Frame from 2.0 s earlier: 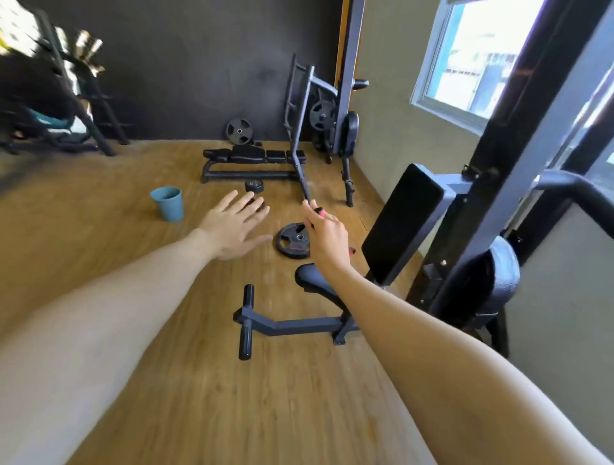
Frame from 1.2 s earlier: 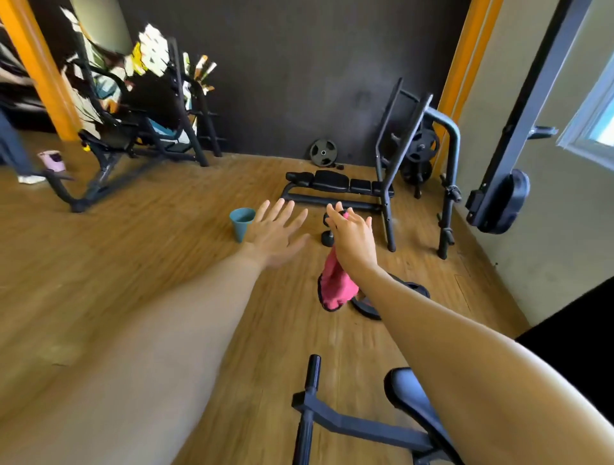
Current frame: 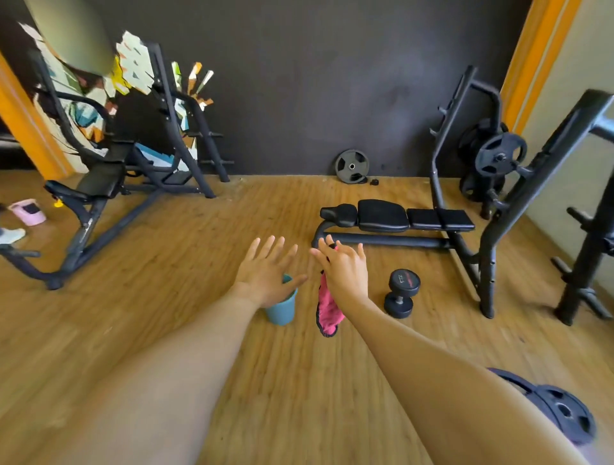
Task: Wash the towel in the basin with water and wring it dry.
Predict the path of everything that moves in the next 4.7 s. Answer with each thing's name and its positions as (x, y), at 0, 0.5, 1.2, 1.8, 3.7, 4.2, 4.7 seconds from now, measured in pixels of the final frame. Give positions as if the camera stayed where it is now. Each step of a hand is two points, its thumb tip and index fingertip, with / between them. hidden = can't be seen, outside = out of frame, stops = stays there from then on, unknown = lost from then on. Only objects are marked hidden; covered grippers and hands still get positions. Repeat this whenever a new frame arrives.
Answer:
pink and gray towel: (328, 303) (275, 235) (272, 241) (274, 300) (282, 296) (281, 290) (279, 295)
left hand: (310, 273)/(295, 242) (270, 223)/(268, 207) (268, 250)/(271, 240) (278, 299)/(277, 283) (275, 290)/(281, 290) (279, 287)/(281, 286) (272, 281)/(276, 294)
right hand: (315, 252)/(323, 245) (271, 202)/(278, 205) (272, 232)/(276, 232) (275, 289)/(277, 294) (282, 289)/(283, 295) (281, 282)/(278, 287) (281, 288)/(285, 293)

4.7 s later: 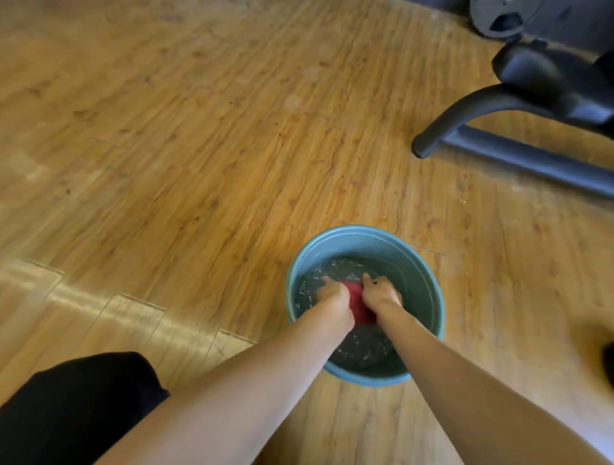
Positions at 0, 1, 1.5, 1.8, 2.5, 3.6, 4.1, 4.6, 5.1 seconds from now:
pink and gray towel: (358, 303) (359, 314) (356, 308) (370, 282) (377, 300) (361, 288) (368, 307) (382, 285) (410, 220)
left hand: (346, 255)/(348, 296) (350, 277)/(361, 277) (373, 291)/(374, 293) (372, 303)/(372, 283) (360, 302)/(371, 294) (342, 323)/(344, 300) (358, 303)/(357, 308) (371, 303)/(363, 274) (423, 193)/(420, 207)
right hand: (366, 275)/(368, 288) (356, 265)/(354, 286) (366, 307)/(343, 298) (384, 308)/(375, 261) (377, 311)/(382, 314) (376, 307)/(356, 257) (370, 317)/(367, 320) (392, 270)/(389, 277) (432, 192)/(453, 163)

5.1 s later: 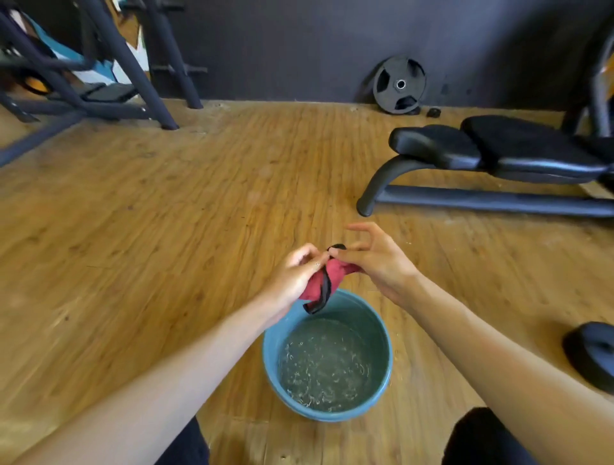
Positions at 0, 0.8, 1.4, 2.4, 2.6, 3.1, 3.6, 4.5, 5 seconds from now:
pink and gray towel: (325, 277) (331, 236) (341, 242) (359, 173) (361, 180) (358, 222) (316, 220) (345, 203) (352, 217)
left hand: (329, 257)/(326, 268) (309, 159)/(310, 178) (291, 227)/(305, 207) (292, 128)/(288, 43) (306, 146)/(317, 147) (290, 219)/(324, 198) (289, 169)/(324, 170) (295, 192)/(328, 196) (327, 200)/(343, 197)
right hand: (331, 256)/(344, 233) (334, 211)/(338, 227) (377, 170)/(361, 184) (429, 184)/(425, 171) (424, 176)/(422, 158) (431, 187)/(399, 188) (383, 219)/(361, 196) (351, 162)/(356, 172) (380, 184)/(369, 190)

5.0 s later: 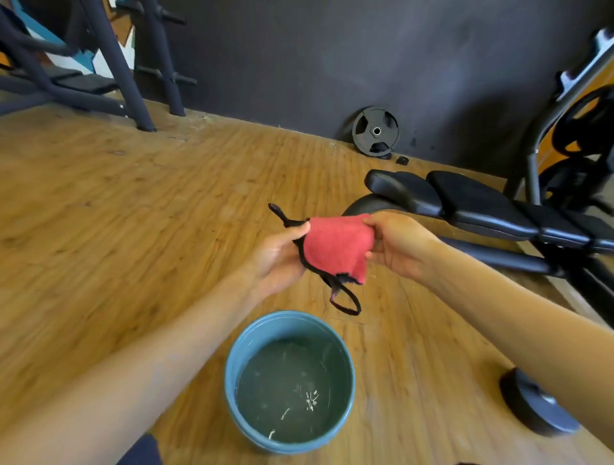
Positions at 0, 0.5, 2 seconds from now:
pink and gray towel: (335, 247) (333, 183) (330, 353)
left hand: (315, 229)/(328, 228) (299, 154)/(316, 128) (335, 342)/(318, 311)
right hand: (364, 221)/(353, 224) (377, 181)/(364, 176) (328, 326)/(327, 307)

